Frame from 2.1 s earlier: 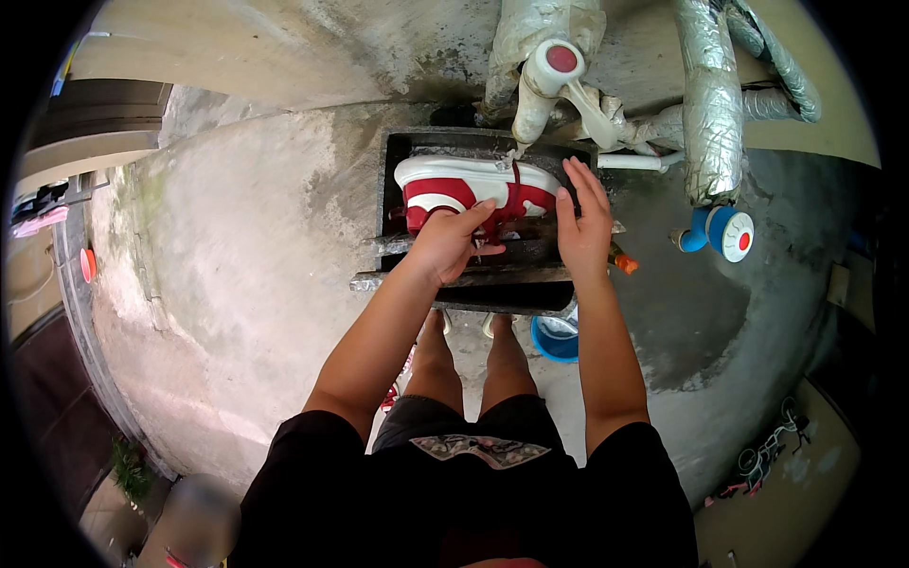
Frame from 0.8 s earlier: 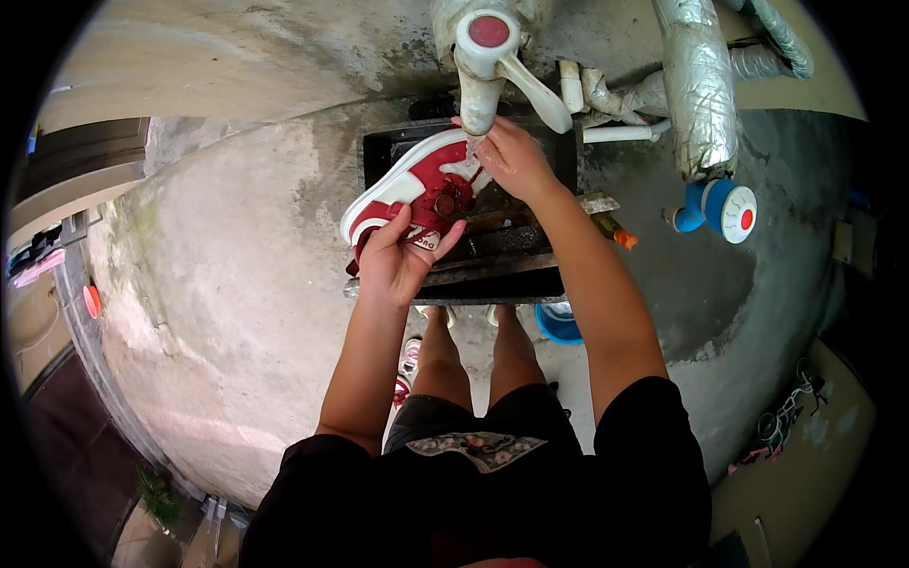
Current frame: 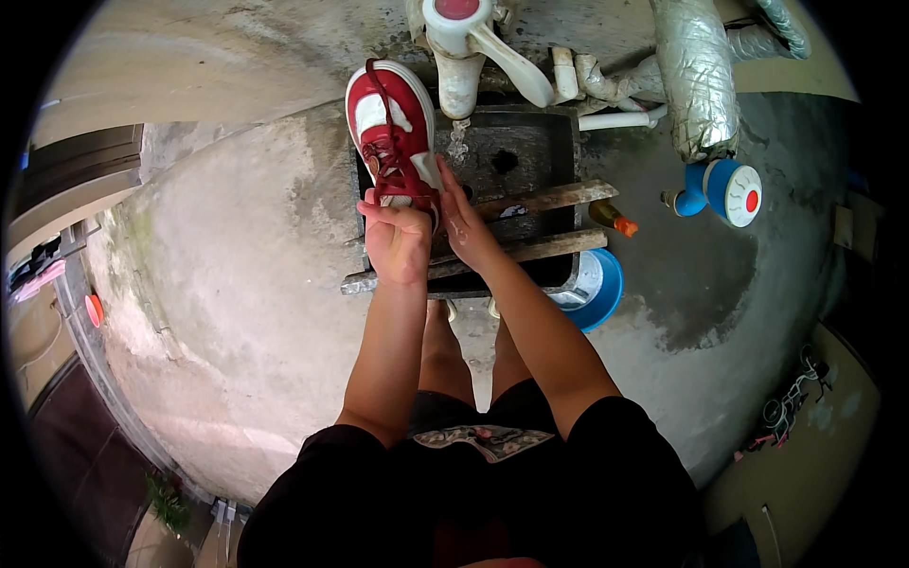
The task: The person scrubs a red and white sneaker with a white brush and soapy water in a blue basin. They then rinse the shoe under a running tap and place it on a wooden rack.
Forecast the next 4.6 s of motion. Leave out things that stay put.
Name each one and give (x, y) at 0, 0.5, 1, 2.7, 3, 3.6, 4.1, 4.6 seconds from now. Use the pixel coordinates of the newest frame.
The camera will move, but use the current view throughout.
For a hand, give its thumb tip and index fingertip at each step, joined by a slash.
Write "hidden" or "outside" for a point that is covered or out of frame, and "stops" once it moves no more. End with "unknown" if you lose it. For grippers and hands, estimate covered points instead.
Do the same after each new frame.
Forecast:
red and white sneaker: (393, 139) (433, 209) (560, 212) (587, 208) stops
red and white sneaker: (404, 389) (404, 389) (404, 389) (398, 389) (378, 396) (320, 350) (413, 209) (393, 209)
left hand: (369, 187)/(381, 156) (405, 236)/(413, 219) (534, 241)/(562, 225) (404, 400)/(412, 399) (390, 402)/(392, 398) (331, 338)/(342, 313) (393, 222)/(426, 186) (406, 207)/(444, 177)
right hand: (441, 191)/(443, 157) (477, 265)/(487, 237) (587, 274)/(588, 256) (449, 339)/(447, 338) (437, 359)/(434, 359) (417, 301)/(409, 291) (504, 187)/(498, 171) (440, 160)/(432, 131)

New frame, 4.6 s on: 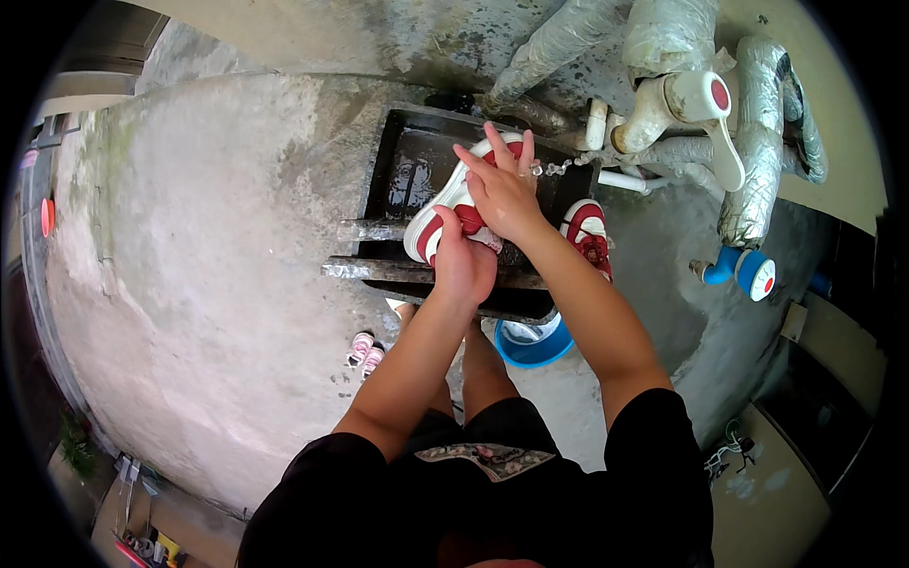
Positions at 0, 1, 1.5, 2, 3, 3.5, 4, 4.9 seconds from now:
red and white sneaker: (460, 202) (416, 234) (400, 244) (473, 211) (540, 184) (514, 179) (494, 166) (512, 177)
left hand: (443, 203)/(485, 186) (501, 184)/(535, 204) (475, 197)/(517, 193) (447, 216)/(492, 187) (452, 191)/(500, 161) (465, 188)/(496, 162) (436, 177)/(447, 154) (499, 185)/(504, 178)
right hand: (481, 168)/(482, 138) (497, 130)/(506, 114) (492, 156)/(498, 129) (491, 177)/(495, 143) (497, 192)/(553, 135) (494, 158)/(529, 132) (512, 176)/(488, 175) (506, 155)/(528, 141)

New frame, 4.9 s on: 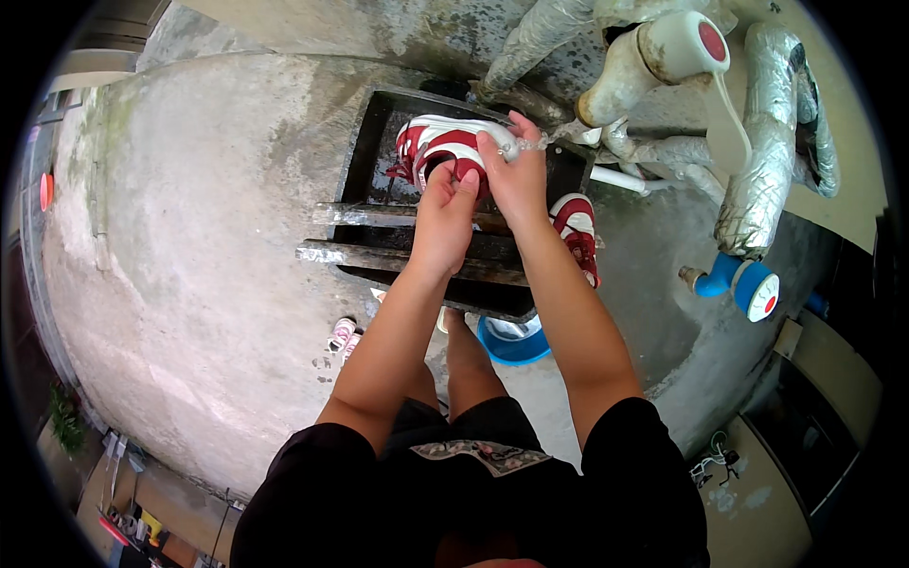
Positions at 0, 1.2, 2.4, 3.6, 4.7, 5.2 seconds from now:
red and white sneaker: (452, 153) (461, 200) (473, 256) (479, 211) (471, 186) (478, 179)
left hand: (468, 170)/(476, 163) (397, 157)/(403, 147) (495, 167)/(495, 166) (448, 141)/(463, 159) (432, 280)/(443, 268) (426, 202)/(431, 201)
right hand: (479, 139)/(506, 125) (485, 204)/(469, 178) (501, 234)/(476, 224) (501, 259)/(518, 176) (492, 134)/(515, 110) (558, 165)/(560, 150)

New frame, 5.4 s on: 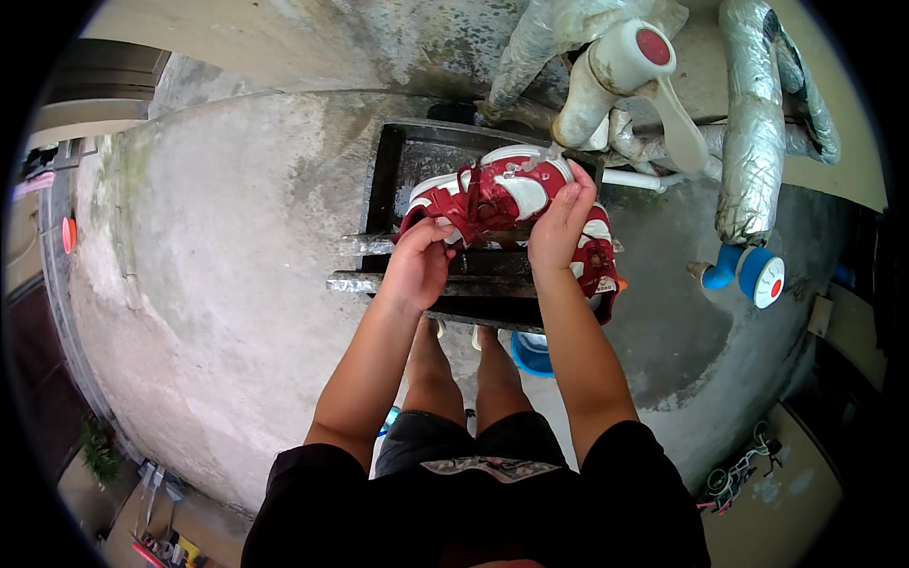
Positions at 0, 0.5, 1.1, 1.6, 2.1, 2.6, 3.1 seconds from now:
red and white sneaker: (487, 196) (462, 200) (535, 215) (462, 205) (476, 209) (461, 216) (484, 201)
left hand: (442, 213)/(451, 209) (481, 220)/(484, 206) (531, 256)/(535, 240) (438, 217)/(461, 195) (443, 230)/(437, 222) (424, 205)/(462, 202) (425, 204)/(475, 191)
right hand: (572, 184)/(567, 165) (549, 172)/(550, 152) (404, 215)/(387, 173) (521, 167)/(517, 147) (522, 159)/(524, 161) (493, 174)/(500, 159) (513, 164)/(533, 133)

